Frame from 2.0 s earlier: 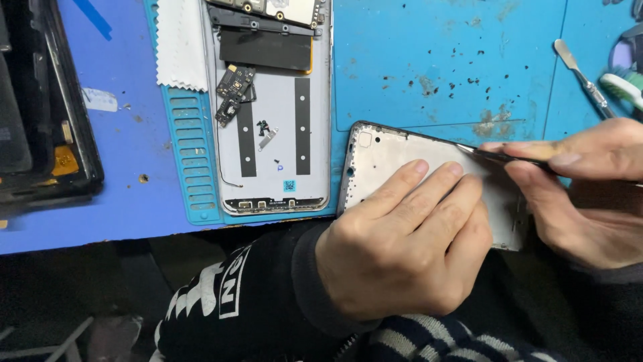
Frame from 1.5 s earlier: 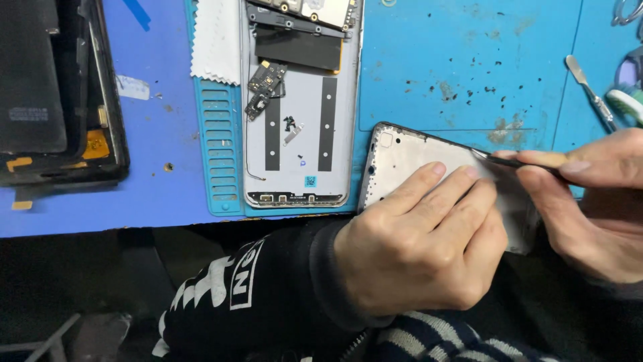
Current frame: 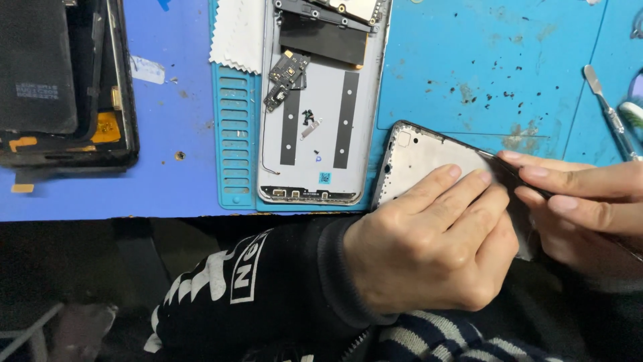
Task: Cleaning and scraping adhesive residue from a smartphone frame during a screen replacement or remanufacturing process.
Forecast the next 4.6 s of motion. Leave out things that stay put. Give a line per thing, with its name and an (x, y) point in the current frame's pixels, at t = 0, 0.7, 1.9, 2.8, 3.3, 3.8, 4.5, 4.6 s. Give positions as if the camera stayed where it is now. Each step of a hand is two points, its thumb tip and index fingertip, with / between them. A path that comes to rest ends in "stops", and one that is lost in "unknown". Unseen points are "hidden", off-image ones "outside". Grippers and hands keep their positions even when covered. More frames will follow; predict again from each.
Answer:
black curved tweezers: (555, 201) (553, 208) (550, 198) (521, 183) (522, 186) (502, 176) (571, 149) (563, 144)
left hand: (497, 225)/(484, 209) (498, 220)/(486, 206) (491, 242)/(482, 210) (487, 241)/(481, 207) (483, 244)/(478, 213) (478, 243)/(468, 219) (476, 245)/(468, 214) (476, 244)/(472, 209)
right hand: (536, 199)/(526, 179) (536, 191)/(531, 180) (523, 189)/(545, 193) (524, 206)/(520, 185) (517, 203)/(504, 178) (478, 188)/(480, 171) (534, 152)/(544, 134) (544, 142)/(554, 119)

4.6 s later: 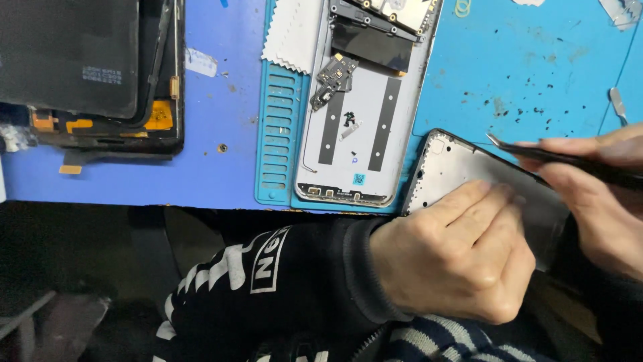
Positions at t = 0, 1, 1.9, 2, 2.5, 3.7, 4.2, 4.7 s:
black-rimmed silver phone frame: (485, 200) (503, 203) (501, 204) (500, 202) (496, 194) stops
black curved tweezers: (583, 165) (614, 214) (616, 182) (616, 175) (570, 185) stops
left hand: (500, 254)/(499, 220) (523, 235)/(514, 219) (521, 231)/(511, 218) (515, 233)/(515, 217) (509, 239)/(512, 210) (518, 243)/(507, 220) stops
right hand: (563, 162)/(576, 140) (566, 190)/(581, 170) unknown

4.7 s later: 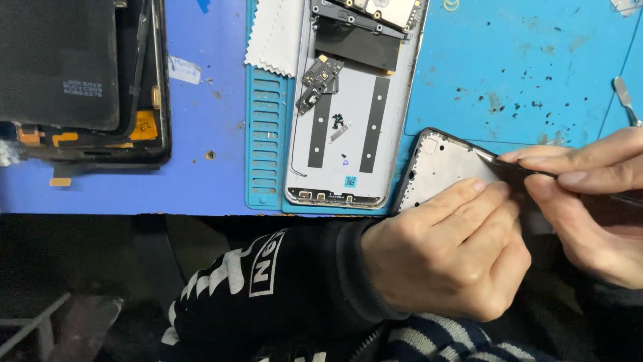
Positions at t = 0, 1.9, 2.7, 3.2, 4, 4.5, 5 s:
black-rimmed silver phone frame: (487, 198) (492, 202) (518, 213) (501, 211) stops
black curved tweezers: (566, 184) (628, 198) (597, 168) stops
metal pry spatula: (634, 120) (634, 120) outside outside outside (572, 227) (564, 222)
left hand: (511, 245)/(496, 223) (520, 230)/(502, 226) (532, 238)/(531, 227) (529, 234)/(517, 226) (523, 243)/(516, 220) (528, 274)/(523, 233) (519, 264)/(525, 226)
right hand: (548, 177)/(541, 176) (616, 209)/(615, 199) (617, 163)/(621, 155) outside/(615, 155) (629, 157)/(615, 149) (529, 192)/(548, 190) (532, 220)/(550, 220)

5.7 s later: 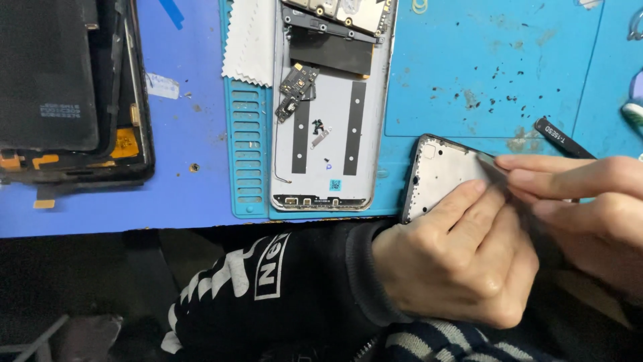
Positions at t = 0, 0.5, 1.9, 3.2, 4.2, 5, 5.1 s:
metal pry spatula: (548, 205) (491, 188) (487, 190) (453, 184) (468, 170) (431, 186) (434, 190)
left hand: (506, 257)/(501, 217) (493, 260)/(490, 222) (487, 261)/(479, 231) (489, 257)/(484, 228) (488, 265)/(479, 231) (488, 258)/(477, 227) (486, 258)/(478, 229)
right hand: (530, 218)/(540, 210) (492, 180)/(510, 179) (500, 176)/(495, 187) (504, 154)/(510, 171) (494, 149)/(508, 174) (500, 166)/(505, 172) (492, 174)/(500, 183)

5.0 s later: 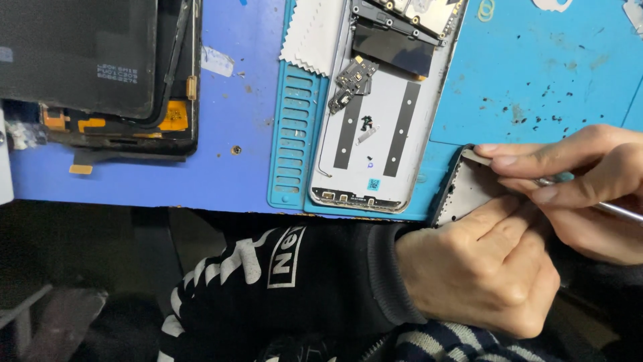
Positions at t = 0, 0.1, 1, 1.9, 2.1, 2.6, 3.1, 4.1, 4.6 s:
black-rimmed silver phone frame: (512, 214) (512, 214) (510, 214) (511, 213) (511, 212) (510, 212) (513, 213) (519, 217) (566, 273)
metal pry spatula: (559, 189) (552, 195) (541, 203) (543, 202) (562, 205) (547, 201) (557, 203) hidden hidden
left hand: (519, 271)/(513, 239) (516, 270)/(514, 241) (518, 268)/(506, 245) (511, 267)/(498, 251) (512, 271)/(493, 258) (509, 273)/(500, 250) (511, 268)/(498, 253) (531, 260)/(529, 232) (564, 303)/(577, 291)
right hand: (537, 181)/(544, 187) (528, 188)/(536, 198) (512, 190)/(541, 202) (508, 179)/(532, 192) (499, 169)/(537, 183) (510, 182)/(516, 194) (506, 173)/(520, 189) unknown

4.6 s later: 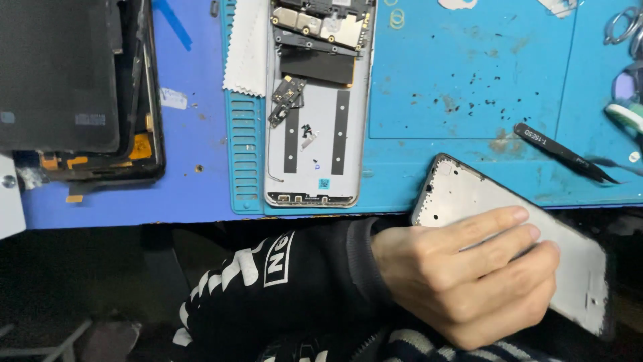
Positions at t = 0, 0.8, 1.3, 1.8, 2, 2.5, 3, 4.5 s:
black-rimmed silver phone frame: (514, 244) (516, 250) (470, 233) (455, 230) (458, 231) (455, 230) (451, 233) (451, 233)
metal pry spatula: hidden (641, 162) (587, 189) (555, 184) (553, 177) (556, 178) (555, 182) (560, 176)
left hand: (515, 273)/(525, 260) (513, 266)/(506, 275) (482, 266)/(474, 265) (469, 264)/(481, 230) (475, 266)/(487, 234) (475, 265)/(483, 235) (473, 264)/(479, 234) (472, 270)/(479, 235)
right hand: (534, 214)/(542, 232) (625, 145)/(597, 139) (546, 169)/(581, 164) (519, 172)/(532, 171) (544, 175)/(519, 167) (534, 173)/(539, 166) (537, 175)/(553, 164) (533, 161)/(533, 170)

